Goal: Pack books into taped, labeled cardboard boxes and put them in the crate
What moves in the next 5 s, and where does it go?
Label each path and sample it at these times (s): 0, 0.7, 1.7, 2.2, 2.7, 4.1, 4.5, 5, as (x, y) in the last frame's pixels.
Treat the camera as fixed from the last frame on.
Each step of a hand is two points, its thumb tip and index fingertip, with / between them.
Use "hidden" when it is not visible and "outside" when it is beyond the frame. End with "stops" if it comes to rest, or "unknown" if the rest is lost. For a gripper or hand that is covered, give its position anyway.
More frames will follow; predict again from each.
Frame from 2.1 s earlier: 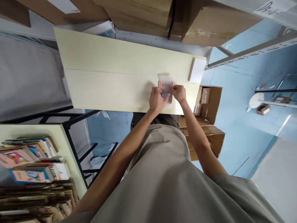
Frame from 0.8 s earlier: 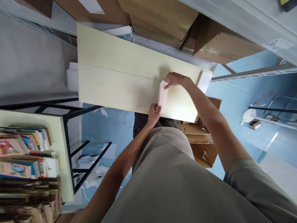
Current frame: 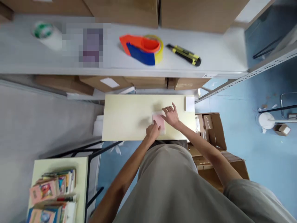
yellow and black utility knife: (185, 55) (180, 50) (160, 121) (155, 117) (154, 118) (158, 140) (181, 102) (182, 53)
left hand: (159, 125)/(154, 120) (175, 66)/(178, 53) (150, 124)/(153, 118) (147, 121)/(151, 116) (146, 121)/(151, 117) (149, 125)/(152, 117) (159, 113)/(164, 109) (173, 77)/(179, 72)
right hand: (162, 114)/(160, 109) (183, 53)/(184, 46) (160, 124)/(161, 120) (154, 119)/(156, 116) (154, 121)/(155, 118) (159, 144)/(160, 141) (180, 107)/(182, 101) (186, 57)/(185, 54)

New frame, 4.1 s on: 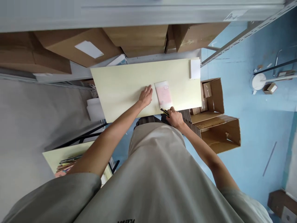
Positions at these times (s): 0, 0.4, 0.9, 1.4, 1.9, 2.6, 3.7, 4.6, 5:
pink book in translucent wrap: (163, 95) (163, 95) (163, 95) (164, 95) (162, 94) (141, 87) (74, 87) (89, 97) (102, 96)
yellow and black utility knife: (166, 113) (194, 63) outside outside stops
left hand: (153, 100)/(154, 90) (165, 82)/(169, 77) (192, 18)/(199, 8) (159, 101)/(158, 98) (164, 102)/(162, 97) (128, 81)/(142, 87) (72, 116)/(63, 99) (60, 113)/(72, 103) (82, 105)/(82, 99)
right hand: (168, 116)/(168, 113) (193, 69)/(194, 61) outside (174, 87)/(172, 84) (169, 95)/(169, 95) (141, 90)/(147, 89) (37, 111)/(58, 102) (56, 103)/(81, 108) (77, 97)/(91, 102)

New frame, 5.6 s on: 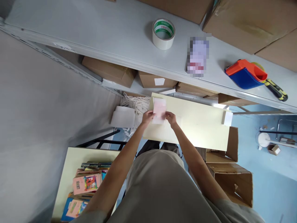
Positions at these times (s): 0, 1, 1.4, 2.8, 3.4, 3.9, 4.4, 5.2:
pink book in translucent wrap: (159, 110) (158, 105) (159, 104) stops
small brown cardboard box: hidden hidden outside outside hidden (205, 202) (220, 149) (218, 139)
left hand: (158, 113)/(155, 112) (153, 124)/(150, 121) (139, 177)/(132, 168) outside outside (167, 177)/(158, 161) (184, 131)/(176, 123) (199, 122)/(197, 119)
right hand: (164, 114)/(165, 113) (168, 127)/(167, 123) (151, 167)/(149, 157) outside outside (215, 152)/(211, 135) (218, 137)/(215, 133) (218, 135)/(216, 133)

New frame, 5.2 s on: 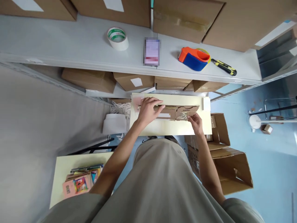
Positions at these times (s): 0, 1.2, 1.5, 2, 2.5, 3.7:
small brown cardboard box: (171, 112) (189, 105) (175, 109) (162, 114) (170, 115) (169, 112)
left hand: (164, 106)/(164, 104) (177, 102)/(175, 105) (166, 104)/(164, 106) (152, 105)/(152, 108) (141, 99)/(142, 101) (155, 103)/(156, 101)
right hand: (187, 116)/(188, 115) (195, 107)/(194, 107) (188, 110)/(189, 110) (181, 112)/(182, 112) (189, 115)/(190, 114) (189, 112)/(190, 111)

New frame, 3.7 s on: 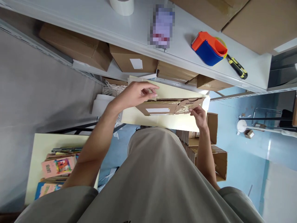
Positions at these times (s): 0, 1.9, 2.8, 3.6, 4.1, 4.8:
small brown cardboard box: (170, 107) (179, 105) (175, 109) stops
left hand: (158, 94)/(158, 91) (165, 99)/(165, 97) (165, 108)/(161, 102) (168, 115)/(164, 94) (165, 107)/(164, 104) (164, 105)/(163, 104)
right hand: (189, 109)/(190, 109) (190, 111)/(186, 107) (187, 109)/(188, 103) (186, 113)/(188, 106) (189, 113)/(187, 111) (186, 109)/(186, 110)

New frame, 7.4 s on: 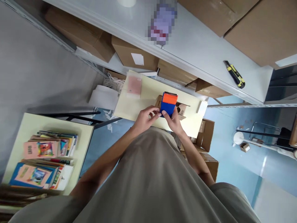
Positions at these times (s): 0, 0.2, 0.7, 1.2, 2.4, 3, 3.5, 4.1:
small brown cardboard box: (173, 107) (173, 107) (173, 107) (173, 107) (162, 107) (165, 108) (163, 109) (168, 110)
orange and blue tape dispenser: (168, 105) (166, 109) (161, 113) (153, 118) (170, 106) (170, 107) (169, 109) (172, 110)
left hand: (162, 114)/(161, 113) (158, 111)/(157, 100) (145, 113)/(149, 107) (137, 110)/(143, 107) (154, 99)/(153, 104) (154, 106)/(152, 104) (161, 120)/(159, 99) (165, 112)/(165, 105)
right hand: (164, 111)/(166, 109) (161, 116)/(166, 112) (156, 123)/(164, 113) (149, 129)/(158, 120) (160, 106)/(172, 111) (160, 106)/(172, 111) (157, 109)/(170, 112) (162, 110)/(174, 113)

